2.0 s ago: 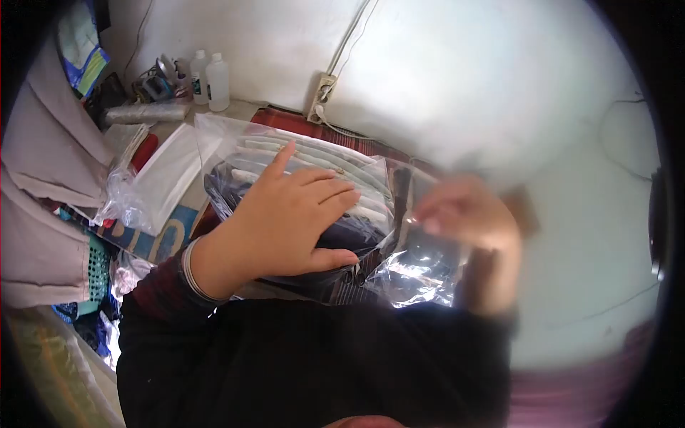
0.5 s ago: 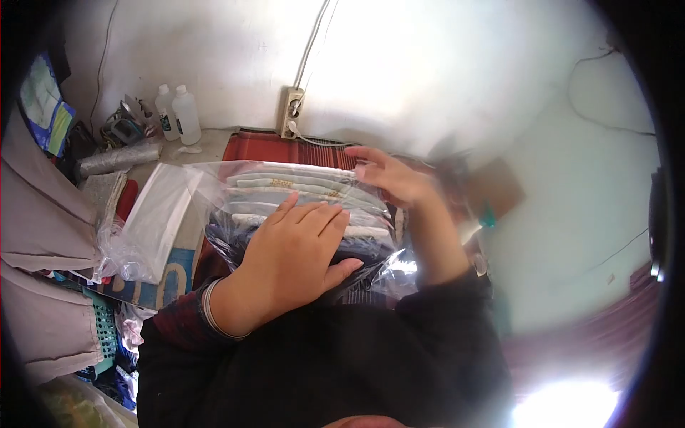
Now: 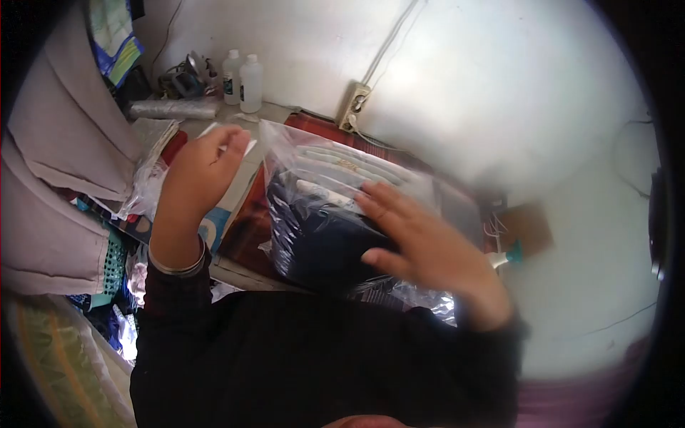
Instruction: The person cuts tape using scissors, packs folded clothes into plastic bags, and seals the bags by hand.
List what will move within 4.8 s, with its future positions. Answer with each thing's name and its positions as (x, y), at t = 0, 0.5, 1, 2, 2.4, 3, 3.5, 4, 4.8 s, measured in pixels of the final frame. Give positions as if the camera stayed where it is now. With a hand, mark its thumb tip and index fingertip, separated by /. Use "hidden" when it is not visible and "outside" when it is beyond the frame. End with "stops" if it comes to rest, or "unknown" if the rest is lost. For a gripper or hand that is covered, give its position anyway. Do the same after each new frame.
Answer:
clear plastic bag of stacked folded clothes: (337, 214) (336, 226) (339, 220) (348, 211) (347, 207) (343, 183) (334, 185) (335, 188) (341, 198)
left hand: (246, 134)/(236, 140) (295, 167)/(292, 156) (286, 174)/(299, 152) (314, 144)/(327, 142) (342, 140)/(335, 150) (272, 109)/(289, 109) (267, 216)/(301, 163) (301, 239)/(314, 172) (333, 127)/(326, 142)
right hand: (369, 251)/(368, 193) (331, 229)/(314, 178) (319, 147)/(303, 135) (341, 183)/(329, 179) (352, 174)/(338, 156) (336, 237)/(310, 186) (335, 260)/(295, 204) (372, 191)/(348, 161) (351, 233)/(327, 190)

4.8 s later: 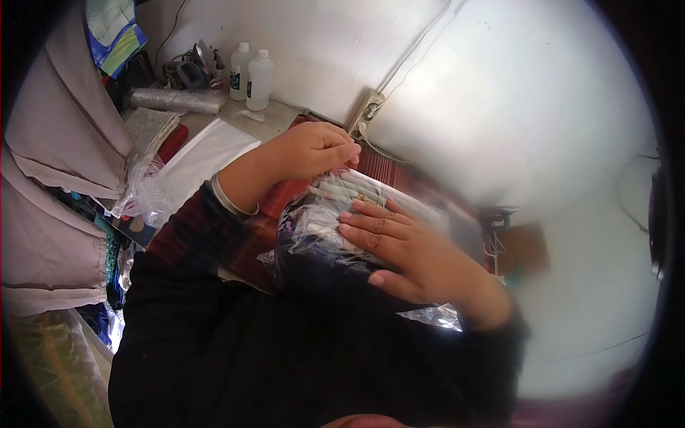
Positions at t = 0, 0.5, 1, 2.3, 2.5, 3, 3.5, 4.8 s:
clear plastic bag of stacked folded clothes: (359, 235) (369, 232) (398, 258) (387, 262) (403, 265) (389, 256) (375, 247) (375, 249)
left hand: (354, 151)/(344, 165) (323, 284)/(341, 222) (335, 285)/(374, 232) (332, 272)/(370, 214) (349, 281)/(381, 222) (344, 278)/(368, 224) (340, 278)/(364, 225) (331, 280)/(352, 220)
right hand: (369, 280)/(346, 229) (380, 262)/(366, 232) (537, 292)/(521, 272) (535, 334)/(534, 331) (561, 288)/(563, 282) (412, 206)/(391, 178) (372, 204)/(354, 165) (352, 213)/(349, 159)

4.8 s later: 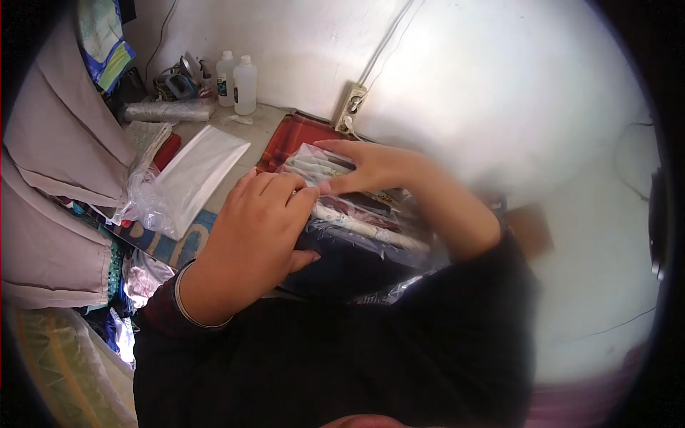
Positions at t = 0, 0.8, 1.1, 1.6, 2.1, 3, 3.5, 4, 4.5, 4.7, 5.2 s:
clear plastic bag of stacked folded clothes: (348, 225) (350, 237) (331, 240) (349, 237) (363, 227) (318, 206) (319, 211) (322, 210) (324, 207) (323, 208) (361, 223)
left hand: (304, 255)/(316, 193) (287, 242)/(322, 188) (263, 234)/(288, 186) (307, 255)/(315, 206) (328, 256)/(330, 199) (278, 230)/(274, 206) (289, 240)/(285, 196) (287, 240)/(293, 201) (285, 233)/(288, 200) (284, 231)/(284, 203) (371, 292)/(379, 234)
right hand: (324, 191)/(323, 144) (536, 304)/(534, 302) (496, 314)/(498, 315) (504, 314)/(508, 314) (554, 282)/(545, 272) (378, 181)/(323, 201) (386, 191)/(332, 212) (384, 202)/(347, 223) (339, 259)/(337, 210) (340, 246)/(344, 202) (446, 275)/(452, 246)

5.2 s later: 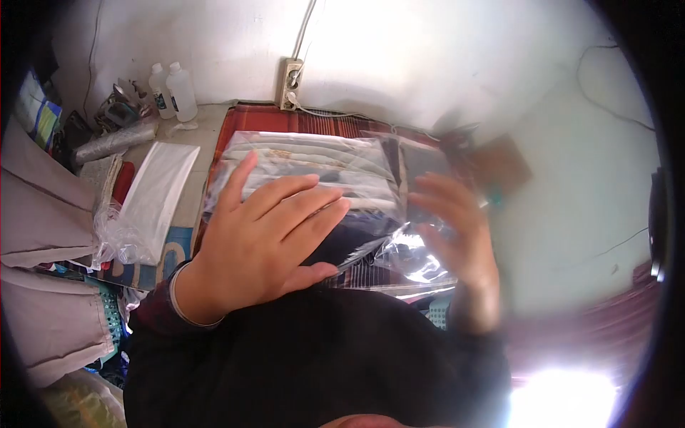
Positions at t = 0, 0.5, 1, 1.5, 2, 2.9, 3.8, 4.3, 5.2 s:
clear plastic bag of stacked folded clothes: (310, 198) (374, 223) (360, 229) (358, 217) (341, 225) (306, 209) (304, 212) (297, 228) (303, 280)
left hand: (338, 268)/(329, 205) (376, 233)/(345, 178) (364, 225)/(324, 181) (349, 202)/(326, 177) (344, 258)/(312, 196) (317, 263)/(310, 218) (193, 211)/(196, 169) (211, 253)/(229, 237) (238, 275)/(268, 267)
right hand: (420, 229)/(417, 198) (521, 248)/(521, 248) (487, 237)/(487, 241) (547, 228)/(545, 230) (452, 237)/(446, 227) (343, 193)/(354, 185) (381, 164)/(368, 129) (394, 193)/(353, 193) (360, 240)/(327, 246)

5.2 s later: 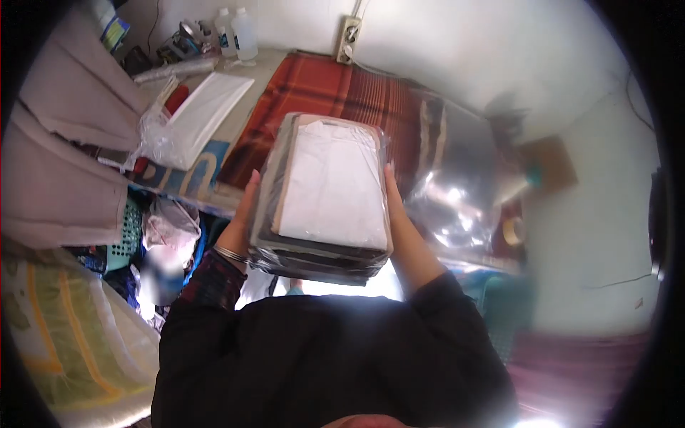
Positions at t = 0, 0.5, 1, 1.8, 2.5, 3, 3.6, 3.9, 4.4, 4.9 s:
clear plastic bag of stacked folded clothes: (323, 198) (333, 126) (347, 107) (329, 75) (328, 93) (329, 95) (326, 94) (326, 88) (363, 88) (419, 130)
left hand: (258, 171)/(290, 174) (294, 86)/(305, 98) (296, 109)/(296, 85) (227, 38)/(235, 26) (227, 41)/(224, 49) (241, 44)/(234, 51) (419, 102)/(422, 61) (406, 66)/(416, 43) (397, 92)/(406, 62) (416, 87)/(399, 54)
right hand: (387, 166)/(354, 169) (373, 97)/(363, 101) (374, 138)/(387, 117) (438, 100)/(469, 77) (454, 103)/(454, 83) (443, 93)/(448, 97) (446, 94)/(436, 82) (426, 74)/(426, 62) (510, 110)/(520, 89) (527, 244)/(528, 248)

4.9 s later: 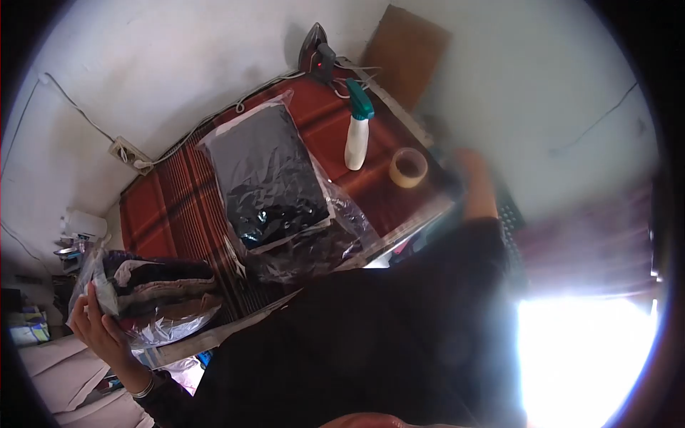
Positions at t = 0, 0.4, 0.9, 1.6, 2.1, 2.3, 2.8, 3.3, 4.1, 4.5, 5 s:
clear plastic bag of stacked folded clothes: (150, 297) (154, 288) (153, 286) (95, 335) (96, 337) (97, 337) (101, 327) (101, 325) (97, 329) (100, 332) (100, 335)
strip of clear tape: hidden hidden hidden (109, 340) (108, 379) (123, 377) (89, 284) hidden hidden hidden hidden
left hand: (104, 314)/(86, 284) (105, 311)/(86, 284) (104, 312)/(84, 284) (96, 325)/(83, 300) (92, 323)/(83, 303) (92, 322)/(83, 303) (91, 317)/(82, 300) (86, 313)/(70, 285) (74, 322)/(63, 311) (75, 321)/(78, 307) (73, 329)/(67, 315)
right hand: (449, 151)/(455, 151) (442, 130)/(437, 134) (453, 111)/(455, 109) (106, 335)/(102, 327) (109, 382)/(104, 373) (120, 373)/(117, 363) (87, 290)/(90, 275) (90, 296)/(78, 251) (102, 325)/(86, 294) (95, 346)/(75, 321) (74, 325)/(68, 300)

